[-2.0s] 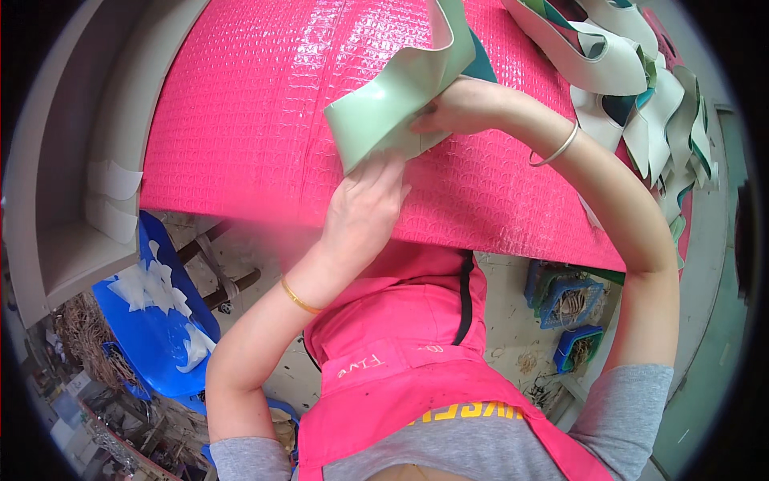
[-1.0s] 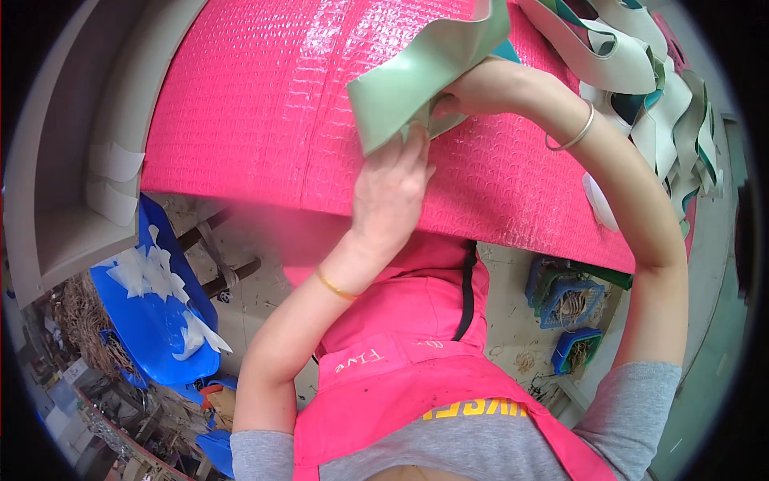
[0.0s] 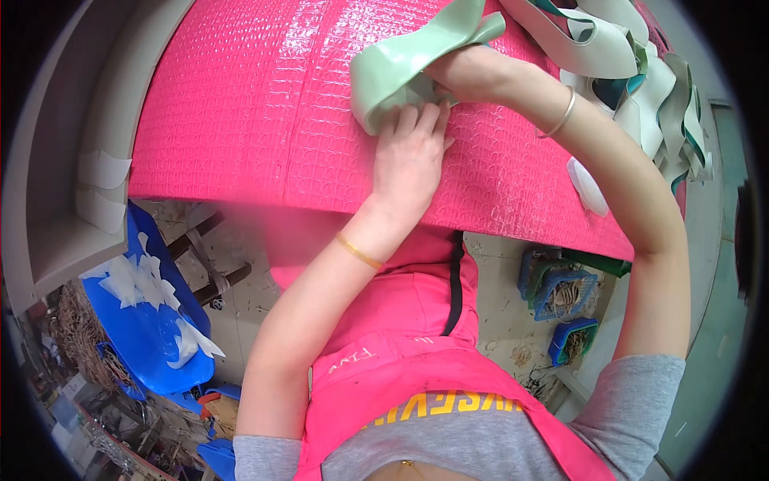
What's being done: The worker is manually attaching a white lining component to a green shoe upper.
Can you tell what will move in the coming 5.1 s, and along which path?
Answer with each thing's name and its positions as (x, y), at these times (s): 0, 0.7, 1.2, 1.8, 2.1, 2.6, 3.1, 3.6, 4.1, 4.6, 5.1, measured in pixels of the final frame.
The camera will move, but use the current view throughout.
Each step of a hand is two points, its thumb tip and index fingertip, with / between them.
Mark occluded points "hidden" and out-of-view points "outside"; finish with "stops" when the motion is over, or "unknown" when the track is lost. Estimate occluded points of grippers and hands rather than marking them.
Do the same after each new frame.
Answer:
mint green shoe upper with lining: (415, 58) (426, 56) (427, 68) (410, 69) (417, 97) (426, 90) (374, 81) (394, 87) (406, 95) (370, 157) (370, 153)
left hand: (448, 142)/(443, 103) (471, 130)/(459, 88) (370, 162)/(370, 127) (419, 193)/(422, 160) (409, 200)/(417, 158) (463, 208)/(467, 168) (401, 226)/(403, 195) (366, 39)/(343, 48) (370, 111)/(366, 86) (340, 134)/(337, 124) (368, 220)/(368, 240)
right hand: (438, 75)/(435, 68) (459, 65)/(443, 52) (420, 153)/(403, 104) (495, 183)/(477, 158) (499, 184)/(499, 178) (501, 193)/(502, 185) (425, 111)/(415, 56) (449, 135)/(443, 119) (447, 90)/(431, 79) (423, 103)/(423, 116) (402, 73)/(398, 64)

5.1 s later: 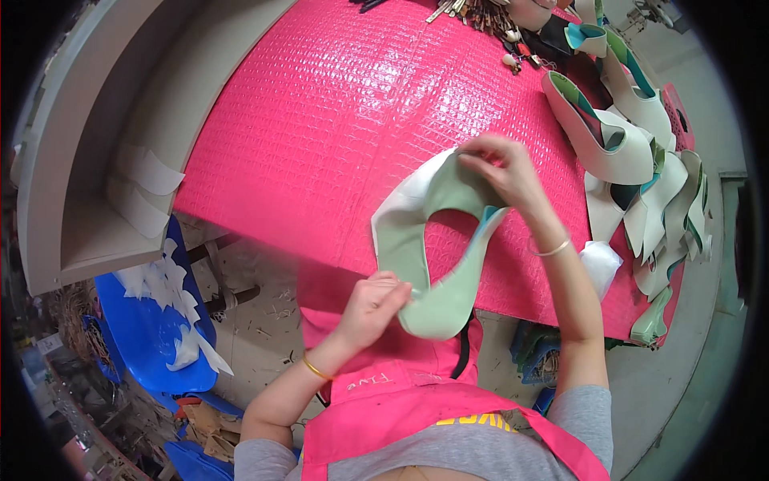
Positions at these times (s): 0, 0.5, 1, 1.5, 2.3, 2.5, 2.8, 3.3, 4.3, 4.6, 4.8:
mint green shoe upper with lining: (421, 234) (412, 244) (406, 239) (408, 231) (433, 241) (432, 242) (418, 216) (454, 243) (468, 240) (470, 236) (470, 233)
left hand: (410, 291)/(405, 306) (428, 289)/(423, 263) (415, 281)/(414, 243) (408, 273)/(407, 236) (418, 235)/(419, 202) (422, 230)/(427, 197) (427, 283)/(427, 255) (434, 248)/(442, 214) (464, 222)/(472, 196) (467, 221)/(477, 196) (472, 216)/(476, 197)
right hand: (459, 166)/(455, 155) (421, 235)/(413, 221) (384, 216)/(380, 202) (394, 207)/(388, 187) (426, 191)/(421, 172) (429, 183)/(427, 165) (450, 212)/(445, 185) (452, 186)/(447, 170) (468, 177)/(469, 162) (486, 180)/(483, 167) (490, 174)/(490, 158)

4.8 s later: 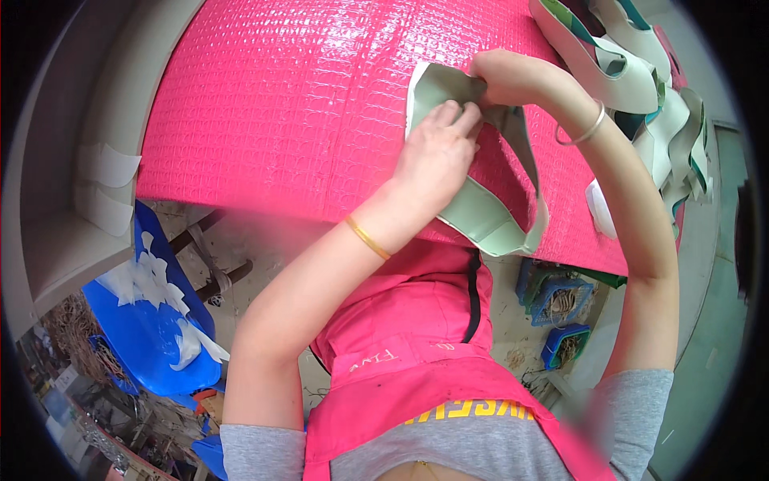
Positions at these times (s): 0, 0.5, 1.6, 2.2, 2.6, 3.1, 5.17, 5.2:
mint green shoe upper with lining: (471, 168) (483, 150) (474, 152) (480, 158) (488, 153) (487, 155) (461, 116) (467, 109)
left hand: (473, 149)/(474, 127) (484, 146)/(483, 120) (485, 165)/(494, 144) (467, 161)/(475, 133) (478, 160)/(489, 131) (489, 162)/(500, 134) (520, 245)/(503, 229) (516, 276)/(500, 265)
right hand: (486, 103)/(483, 87) (522, 137)/(513, 114) (494, 151)/(504, 131) (498, 116)/(510, 110) (505, 120)/(517, 111) (513, 140)/(524, 122) (506, 110)/(488, 71) (508, 107)/(490, 66)

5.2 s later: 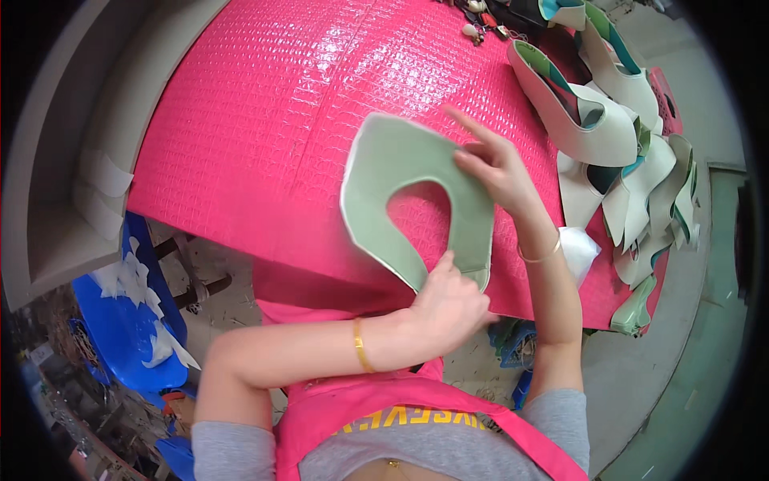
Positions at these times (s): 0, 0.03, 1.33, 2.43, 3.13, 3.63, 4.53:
mint green shoe upper with lining: (415, 174) (422, 167) (407, 171) (376, 132) (406, 132) (468, 170) (696, 320)
left hand: (458, 301)/(443, 285) (454, 329)/(440, 317) (347, 153)/(332, 154) (335, 100)/(356, 98) (374, 78)/(391, 81) (459, 198)/(434, 211) (502, 302)/(522, 301)
right hand: (464, 168)/(452, 127) (465, 165)/(454, 123) (398, 205)/(360, 175) (388, 173)/(391, 173) (424, 291)/(437, 242) (507, 171)/(486, 164) (671, 325)/(674, 325)

